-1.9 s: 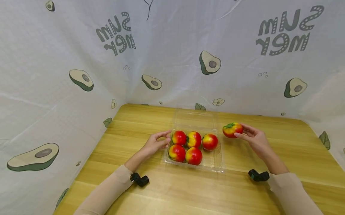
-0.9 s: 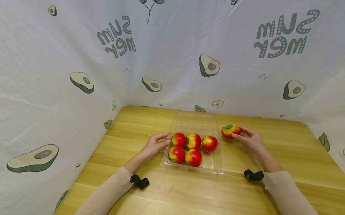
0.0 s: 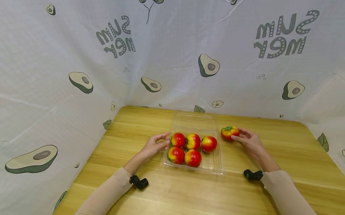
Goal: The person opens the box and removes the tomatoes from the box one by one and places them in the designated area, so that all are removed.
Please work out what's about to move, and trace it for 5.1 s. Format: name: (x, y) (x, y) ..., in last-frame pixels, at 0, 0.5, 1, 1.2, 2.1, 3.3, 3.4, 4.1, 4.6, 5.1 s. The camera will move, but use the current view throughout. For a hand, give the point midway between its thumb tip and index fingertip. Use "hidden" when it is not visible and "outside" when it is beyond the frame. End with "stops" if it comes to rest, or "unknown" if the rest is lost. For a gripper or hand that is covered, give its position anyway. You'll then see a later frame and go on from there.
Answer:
right hand: (242, 133) (242, 133) (242, 134) (242, 134) (244, 134) (255, 131) (255, 130) (243, 133) (232, 140) (218, 148)

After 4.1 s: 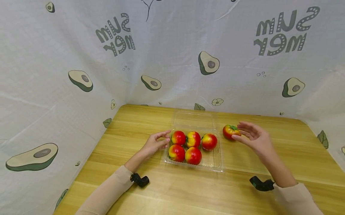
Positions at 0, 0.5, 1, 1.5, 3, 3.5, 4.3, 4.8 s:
right hand: (243, 131) (232, 138) (218, 145) (210, 151) (198, 156) (198, 156) (200, 155) (200, 154)

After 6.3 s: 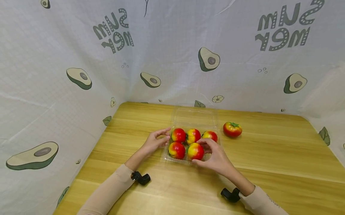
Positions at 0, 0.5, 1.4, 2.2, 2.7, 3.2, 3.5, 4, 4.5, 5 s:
red and yellow tomato: (196, 152) (197, 150) (206, 144) (212, 141) (219, 140) (225, 138) (230, 137) (237, 136) (245, 134) (250, 131)
right hand: (201, 153) (204, 152) (215, 145) (223, 142) (230, 141) (236, 140) (241, 139) (249, 137) (256, 136) (262, 133)

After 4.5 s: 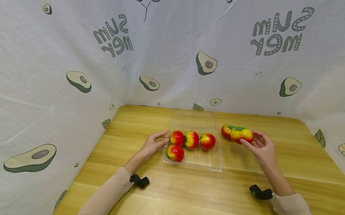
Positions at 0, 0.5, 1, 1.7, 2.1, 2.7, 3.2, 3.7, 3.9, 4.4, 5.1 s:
red and yellow tomato: (242, 136) (247, 132) (249, 130) (251, 130) (252, 131) (251, 131) (250, 132) stops
right hand: (253, 138) (259, 134) (263, 131) (264, 132) (264, 132) (262, 133) (262, 133) (260, 133) (259, 133) stops

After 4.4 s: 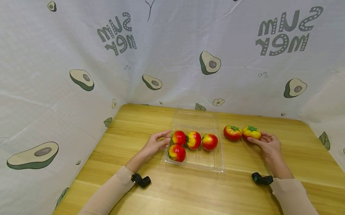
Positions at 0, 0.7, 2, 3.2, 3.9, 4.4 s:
right hand: (262, 135) (262, 137) (268, 135) (251, 134) (231, 138) (223, 140)

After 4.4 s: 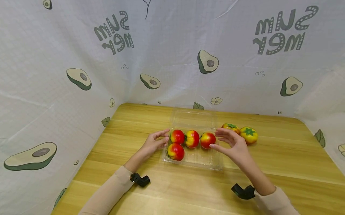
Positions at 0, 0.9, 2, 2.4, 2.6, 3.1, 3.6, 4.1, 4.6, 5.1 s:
right hand: (221, 138) (200, 145) (182, 150) (181, 151) (180, 151) (181, 151) (182, 151) (182, 150) (184, 149) (185, 149)

